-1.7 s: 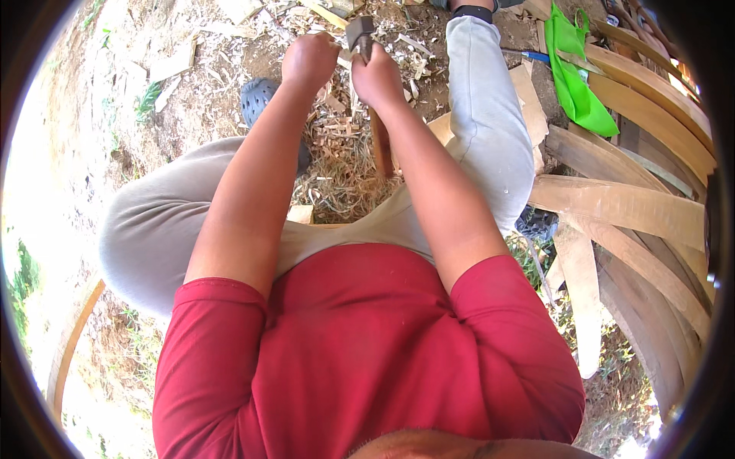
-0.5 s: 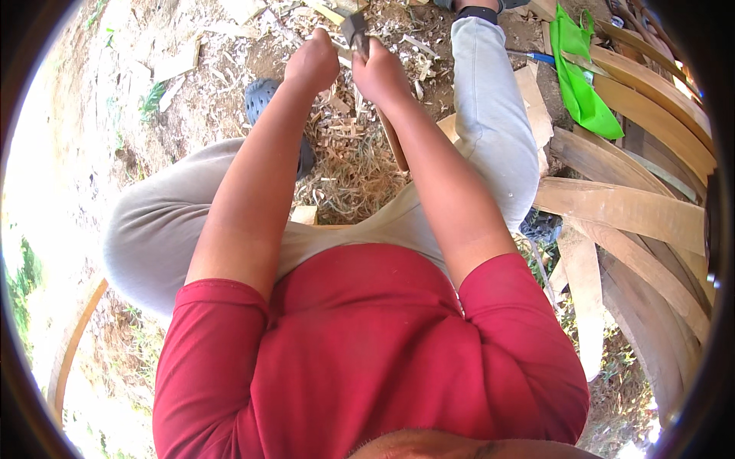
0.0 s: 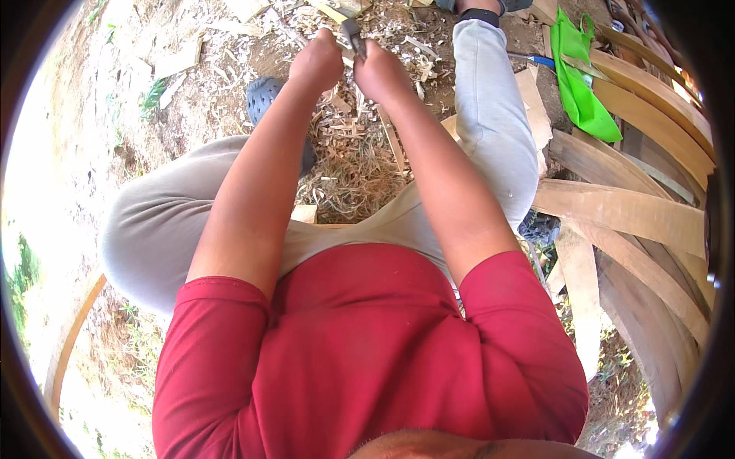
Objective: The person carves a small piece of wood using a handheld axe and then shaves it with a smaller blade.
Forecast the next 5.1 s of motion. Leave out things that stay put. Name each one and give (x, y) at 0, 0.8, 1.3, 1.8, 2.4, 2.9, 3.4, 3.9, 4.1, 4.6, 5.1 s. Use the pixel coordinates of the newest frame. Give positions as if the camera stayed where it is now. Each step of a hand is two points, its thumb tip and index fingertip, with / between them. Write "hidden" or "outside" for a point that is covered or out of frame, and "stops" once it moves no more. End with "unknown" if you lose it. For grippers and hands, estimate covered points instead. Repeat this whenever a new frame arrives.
small axe with wooden handle: (364, 62) (384, 82) (432, 66) (479, 82) (456, 102) (415, 93) (379, 56) (384, 64) (390, 64) (375, 73) (378, 62)
small pale carved wood strip: (346, 54) (334, 54) (361, 10) (436, 21) (346, 48) (351, 43) (348, 55) (354, 56) stops
left hand: (335, 49)/(324, 46) (320, 52)/(316, 48) (336, 32)/(334, 31) (416, 77)/(399, 25) (304, 44)/(300, 31) (331, 59)/(318, 52) (338, 61)/(327, 57) (345, 59)/(342, 56) (344, 60)/(343, 60) (339, 65)/(339, 66) (334, 68)/(336, 68)
right hand: (359, 61)/(363, 57) (368, 56)/(372, 59) (420, 26)/(430, 31) (467, 25)/(493, 10) (432, 60)/(436, 33) (396, 92)/(400, 98) (375, 69)/(389, 56) (378, 76)/(394, 59) (383, 75)/(397, 65) (373, 84)/(385, 74) (371, 78)/(382, 68)

